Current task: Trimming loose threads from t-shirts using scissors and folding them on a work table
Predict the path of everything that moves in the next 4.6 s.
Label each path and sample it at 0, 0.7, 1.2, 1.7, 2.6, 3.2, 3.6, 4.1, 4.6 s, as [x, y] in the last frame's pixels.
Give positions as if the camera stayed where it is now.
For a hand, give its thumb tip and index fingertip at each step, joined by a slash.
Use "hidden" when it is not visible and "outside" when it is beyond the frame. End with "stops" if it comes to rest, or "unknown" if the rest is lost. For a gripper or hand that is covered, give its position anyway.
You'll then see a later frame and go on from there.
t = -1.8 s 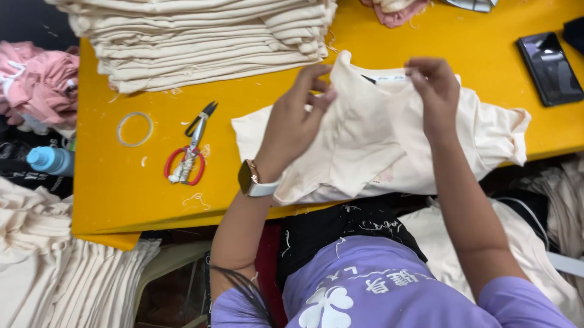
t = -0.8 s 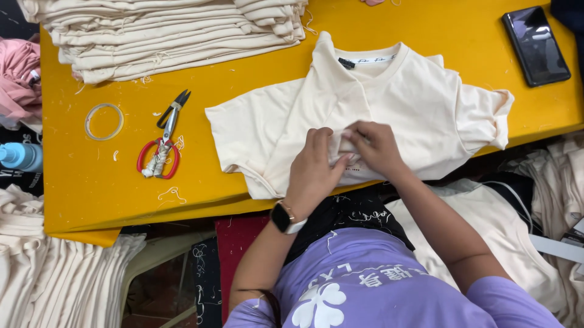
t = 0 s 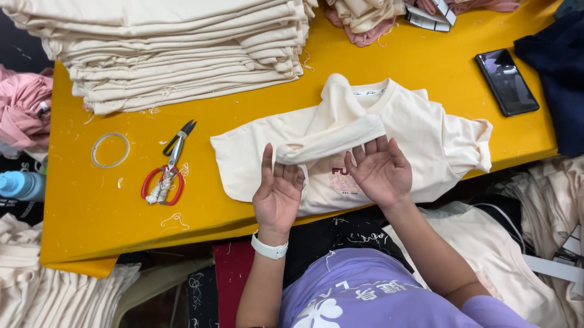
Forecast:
red-handled scissors: [169, 170] [169, 170] [169, 170] [169, 170] [180, 160] [301, 178] [303, 191] [316, 185] [321, 185]
left hand: [269, 171]/[269, 147] [279, 182]/[277, 155] [318, 194]/[309, 173] [324, 198]/[335, 188] [189, 174]/[171, 161] [317, 182]/[308, 175] [311, 213]/[302, 194] [318, 205]/[314, 191] [319, 210]/[318, 193]
right hand: [391, 143]/[384, 133] [404, 140]/[396, 148] [433, 146]/[417, 173] [391, 161]/[371, 131] [332, 140]/[337, 98] [330, 145]/[347, 123] [334, 155]/[338, 130] [337, 160]/[342, 130] [340, 158]/[343, 135]

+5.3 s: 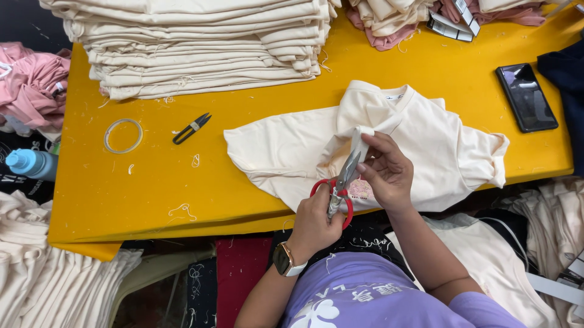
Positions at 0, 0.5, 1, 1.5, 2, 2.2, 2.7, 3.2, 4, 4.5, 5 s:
left hand: [337, 212]/[335, 198] [337, 215]/[337, 200] [343, 214]/[343, 199] [345, 214]/[343, 199] [345, 214]/[344, 197] [344, 218]/[342, 202] [345, 214]/[346, 197] [344, 216]/[344, 201] [346, 217]/[346, 198] [344, 218]/[342, 205] [342, 223]/[341, 210]

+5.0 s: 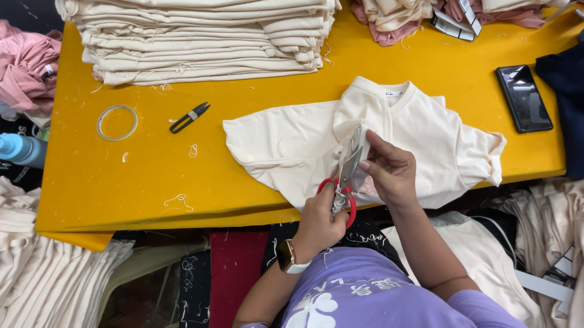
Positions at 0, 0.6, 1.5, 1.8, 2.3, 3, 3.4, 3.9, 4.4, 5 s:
red-handled scissors: [342, 186] [341, 185] [340, 183] [336, 188] [337, 182] [335, 182] [335, 177] stops
left hand: [341, 214]/[340, 201] [342, 212]/[343, 194] [341, 210]/[342, 188] [336, 214]/[334, 200] [337, 210]/[338, 188] [335, 207]/[331, 195] [337, 201]/[332, 187] [336, 202]/[333, 185] [335, 202]/[336, 184] [335, 202]/[330, 185]
right hand: [362, 165]/[372, 136] [365, 164]/[373, 140] [361, 159]/[367, 138] [351, 169]/[360, 136] [350, 172]/[359, 141] [347, 173]/[359, 141] [347, 172]/[357, 144] [348, 167]/[352, 149] [349, 165]/[353, 147] [350, 168]/[359, 143]

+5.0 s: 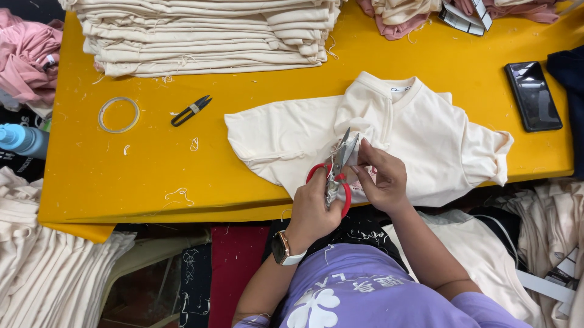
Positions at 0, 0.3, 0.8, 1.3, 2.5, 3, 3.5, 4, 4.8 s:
cream t-shirt: [376, 140] [376, 141] [375, 139] [374, 140] [376, 140] [377, 138] [374, 139] [376, 138] [387, 135]
red-handled scissors: [335, 173] [336, 174] [322, 160] [305, 160] [326, 154] [321, 150] [300, 175] [301, 173] [275, 165]
left hand: [337, 200]/[333, 182] [334, 200]/[342, 183] [343, 173]/[330, 158] [331, 169]/[313, 156] [328, 161]/[327, 150] [329, 161]/[325, 150] [289, 194]/[291, 171] [289, 194]/[293, 178] [296, 169]/[286, 165]
right hand: [354, 166]/[363, 140] [356, 165]/[365, 141] [359, 172]/[362, 144] [347, 164]/[353, 135] [344, 165]/[348, 141] [341, 167]/[345, 143] [351, 161]/[356, 135] [348, 163]/[355, 136] [417, 157]/[427, 101]

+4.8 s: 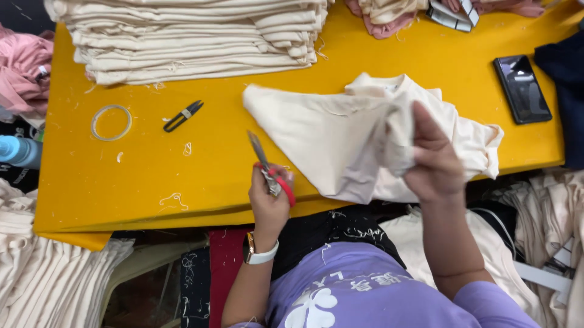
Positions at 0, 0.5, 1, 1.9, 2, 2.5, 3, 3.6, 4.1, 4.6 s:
cream t-shirt: [379, 137] [380, 141] [379, 141] [379, 142] [380, 142] [381, 141] [379, 141] [377, 140] [391, 143] [397, 147]
red-handled scissors: [269, 170] [327, 186] [331, 182] [336, 181] [337, 179] [339, 185] [341, 180] [235, 156] [191, 170] [183, 169]
left hand: [291, 173]/[280, 170] [328, 203]/[323, 192] [329, 201]/[328, 193] [338, 204]/[334, 192] [339, 203]/[337, 192] [338, 207]/[337, 195] [342, 204]/[340, 193] [240, 170]/[230, 155] [175, 175]/[180, 182] [355, 160]/[353, 106]
right hand: [409, 157]/[417, 101] [359, 160]/[373, 127] [353, 163]/[368, 133] [352, 166]/[366, 131] [352, 167]/[366, 132] [356, 162]/[367, 133] [353, 167]/[365, 134] [357, 160]/[365, 122] [368, 155]/[363, 149] [389, 117]/[376, 117]

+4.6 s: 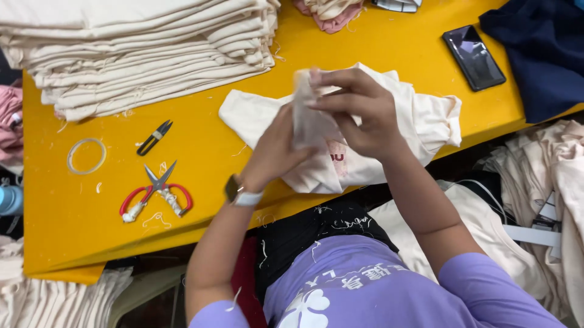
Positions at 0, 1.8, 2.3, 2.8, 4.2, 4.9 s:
cream t-shirt: [347, 129] [310, 98] [307, 85] [304, 78] [291, 117] [294, 105]
left hand: [317, 150]/[305, 99] [164, 87]/[123, 62] [283, 179]/[270, 171] [283, 164]/[276, 146] [176, 200]/[167, 202] [152, 179]/[145, 167]

